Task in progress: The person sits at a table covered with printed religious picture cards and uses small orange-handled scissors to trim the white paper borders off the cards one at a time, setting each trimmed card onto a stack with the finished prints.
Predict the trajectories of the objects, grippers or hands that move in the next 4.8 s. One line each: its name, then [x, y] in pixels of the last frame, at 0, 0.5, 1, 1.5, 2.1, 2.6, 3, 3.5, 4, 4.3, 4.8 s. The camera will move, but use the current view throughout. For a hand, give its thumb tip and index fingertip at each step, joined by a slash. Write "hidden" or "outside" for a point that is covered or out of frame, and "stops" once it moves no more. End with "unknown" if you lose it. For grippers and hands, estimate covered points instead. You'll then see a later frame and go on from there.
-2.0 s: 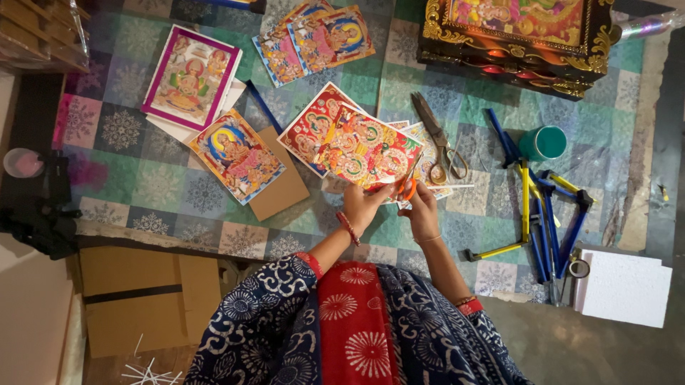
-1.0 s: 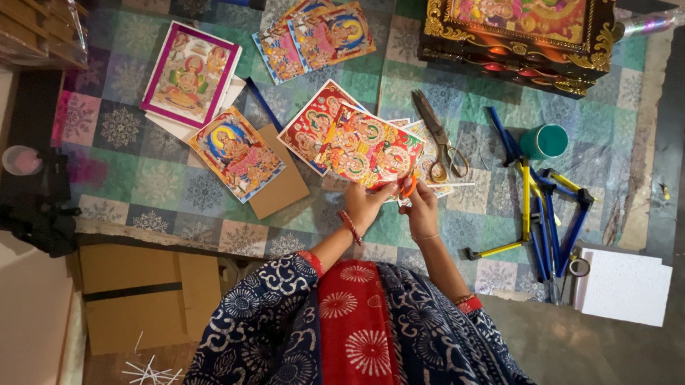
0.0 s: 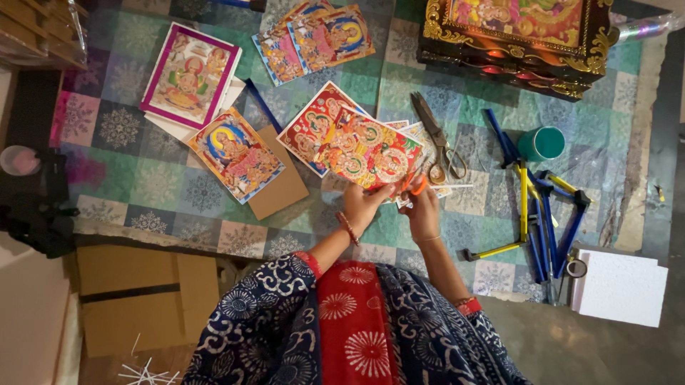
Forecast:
small orange-handled scissors: [413, 183] [437, 166] [411, 167] [418, 179] [385, 188] [385, 190] [387, 180] [386, 171] stops
red and orange deity card: [369, 151] [378, 156] [373, 138] [361, 132] [347, 125] [356, 138] [357, 137] [356, 140] [359, 142] stops
left hand: [392, 186]/[386, 179] [390, 194]/[388, 188] [389, 164]/[395, 164] [386, 167]/[385, 166] [384, 154]/[382, 161] [382, 152]/[380, 162] [376, 147]/[380, 153] [376, 153]/[383, 161] [381, 157]/[388, 167] stops
right hand: [418, 180]/[406, 182] [436, 164]/[435, 158] [407, 167]/[407, 162] [416, 176]/[416, 174] [388, 192]/[379, 186] [388, 193]/[380, 190] [389, 181]/[379, 183] [391, 168]/[379, 172] [391, 168]/[380, 170] stops

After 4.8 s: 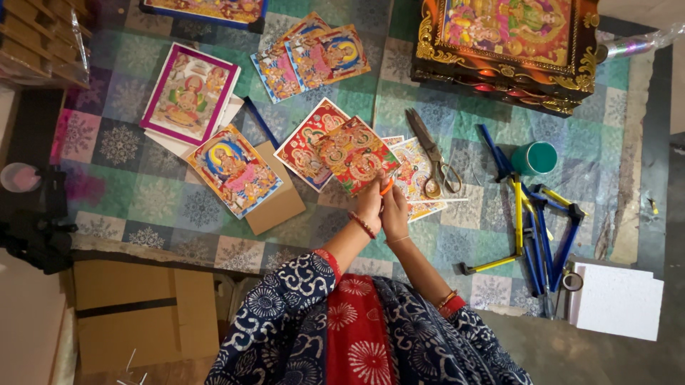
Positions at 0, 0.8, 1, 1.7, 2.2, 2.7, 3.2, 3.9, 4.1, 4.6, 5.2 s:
small orange-handled scissors: [387, 186] [411, 182] [403, 183] [395, 211] stops
left hand: [380, 170]/[387, 177] [369, 170]/[377, 172] [365, 174]/[374, 178] [379, 189]/[380, 189] stops
right hand: [387, 178]/[376, 178] [408, 179]/[398, 182] [402, 180]/[394, 181] [400, 209]/[389, 214] [396, 215]/[386, 223] stops

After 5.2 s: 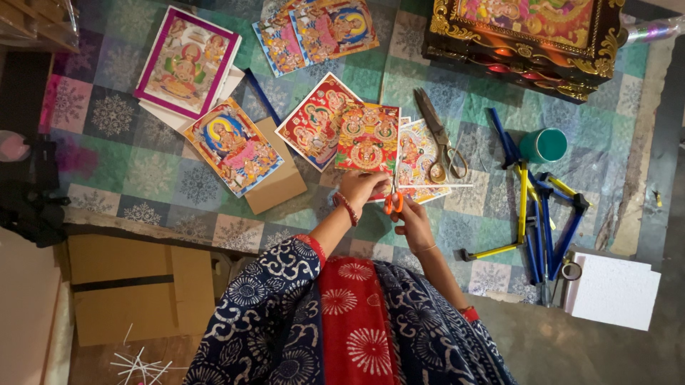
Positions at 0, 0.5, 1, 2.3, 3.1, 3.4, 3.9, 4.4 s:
red and orange deity card: [367, 137] [366, 136] [365, 137] [370, 141] [373, 141] [374, 143] [375, 145] [377, 148]
left hand: [384, 173]/[384, 176] [383, 172]/[383, 176] [382, 172]/[382, 174] [385, 178]/[386, 178] [385, 179]/[387, 179] [385, 181]/[389, 179] [387, 183]/[388, 179] [386, 187]/[385, 183]
right hand: [396, 195]/[387, 204] [395, 196]/[387, 204] [394, 197]/[387, 203] [398, 192]/[390, 201] [401, 187]/[393, 195] stops

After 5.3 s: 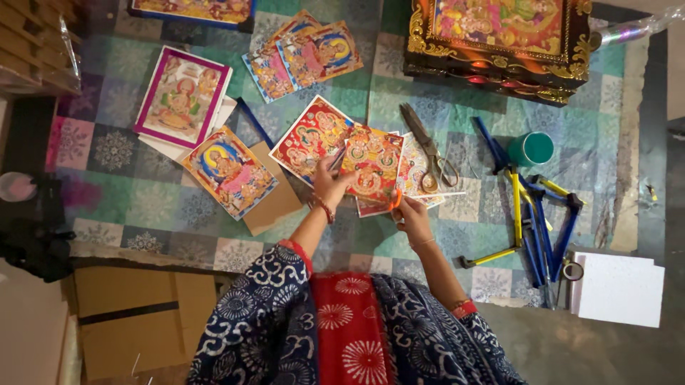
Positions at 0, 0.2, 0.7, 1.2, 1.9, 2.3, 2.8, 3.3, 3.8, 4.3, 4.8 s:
small orange-handled scissors: [396, 199] [398, 200] [399, 200] [400, 198] [403, 192] [404, 190] [402, 188] [404, 186] [405, 186] [401, 190] [397, 193]
red and orange deity card: [371, 164] [371, 167] [370, 170] [371, 172] [373, 174] [375, 174] [373, 174] [375, 177] [377, 183] [371, 190] [370, 195]
left hand: [358, 167]/[334, 149] [363, 183]/[354, 146] [359, 190]/[359, 158] [360, 192]/[360, 160] [360, 194]/[362, 161] [360, 195]/[363, 163] [358, 196]/[363, 163] [357, 201]/[363, 168] [359, 204]/[365, 172] [377, 162]/[370, 139] [393, 151]/[389, 148]

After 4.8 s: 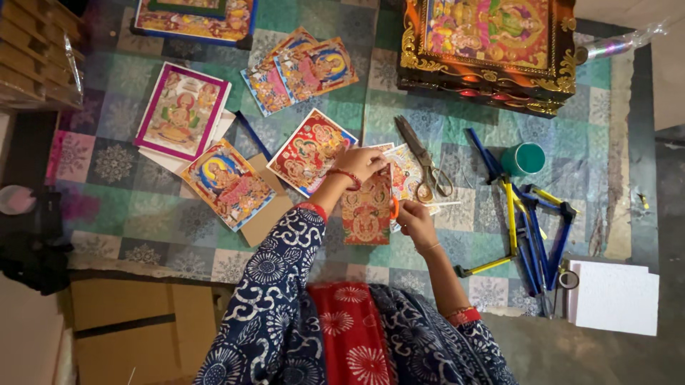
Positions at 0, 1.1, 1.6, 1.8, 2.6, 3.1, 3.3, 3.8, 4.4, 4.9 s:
small orange-handled scissors: [394, 203] [394, 203] [393, 202] [390, 202] [388, 202] [389, 202] [388, 201] [460, 218] [460, 257] [513, 226]
red and orange deity card: [367, 205] [363, 210] [360, 212] [359, 213] [356, 215] [357, 217] [356, 219] [343, 129] [315, 127] [315, 127]
left hand: [389, 162]/[385, 159] [383, 166]/[380, 163] [384, 172]/[382, 169] [383, 172]/[382, 170] [381, 172]/[380, 170] [383, 173]/[381, 171] [382, 175]/[380, 173] [329, 102]/[317, 84] [468, 226]/[462, 223] [400, 177]/[370, 149]
right hand: [390, 199]/[394, 215] [389, 202]/[389, 212] [388, 201]/[388, 211] [386, 202]/[387, 212] [384, 199]/[383, 209] [383, 198]/[383, 209] [381, 197]/[380, 205] [461, 209]/[455, 213] [457, 253]/[456, 251] [516, 215]/[508, 217]

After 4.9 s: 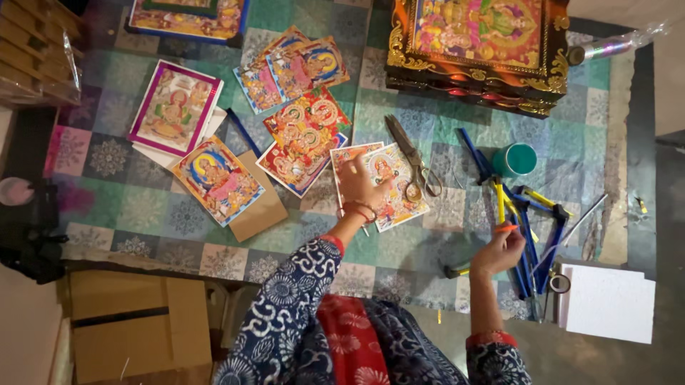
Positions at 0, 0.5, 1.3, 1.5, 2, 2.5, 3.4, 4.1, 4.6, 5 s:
small orange-handled scissors: [507, 228] [423, 164] [420, 155] [448, 145] [427, 224] [437, 230] [444, 172] [393, 203] [398, 208] [403, 205]
pale white-bordered deity card: [394, 187] [396, 186] [393, 186] [393, 187] [394, 186] [385, 173] [357, 163] [327, 138] stops
large metal shears: [413, 158] [416, 148] [423, 142] [447, 132] [472, 138] stops
left hand: [394, 177]/[364, 148] [394, 193]/[363, 155] [383, 203]/[362, 167] [381, 207]/[360, 167] [380, 197]/[365, 144] [372, 161]/[363, 152] [375, 199]/[378, 191] [375, 155]/[377, 148] [386, 162]/[379, 159] [393, 167]/[385, 161]
right hand: [510, 216]/[503, 219] [418, 154]/[417, 157] [415, 154]/[421, 143] [446, 144]/[454, 136] [425, 225]/[425, 223] [437, 230]/[432, 229] [443, 174]/[444, 170] [390, 206]/[387, 204] [396, 208]/[391, 211] [400, 206]/[396, 209]

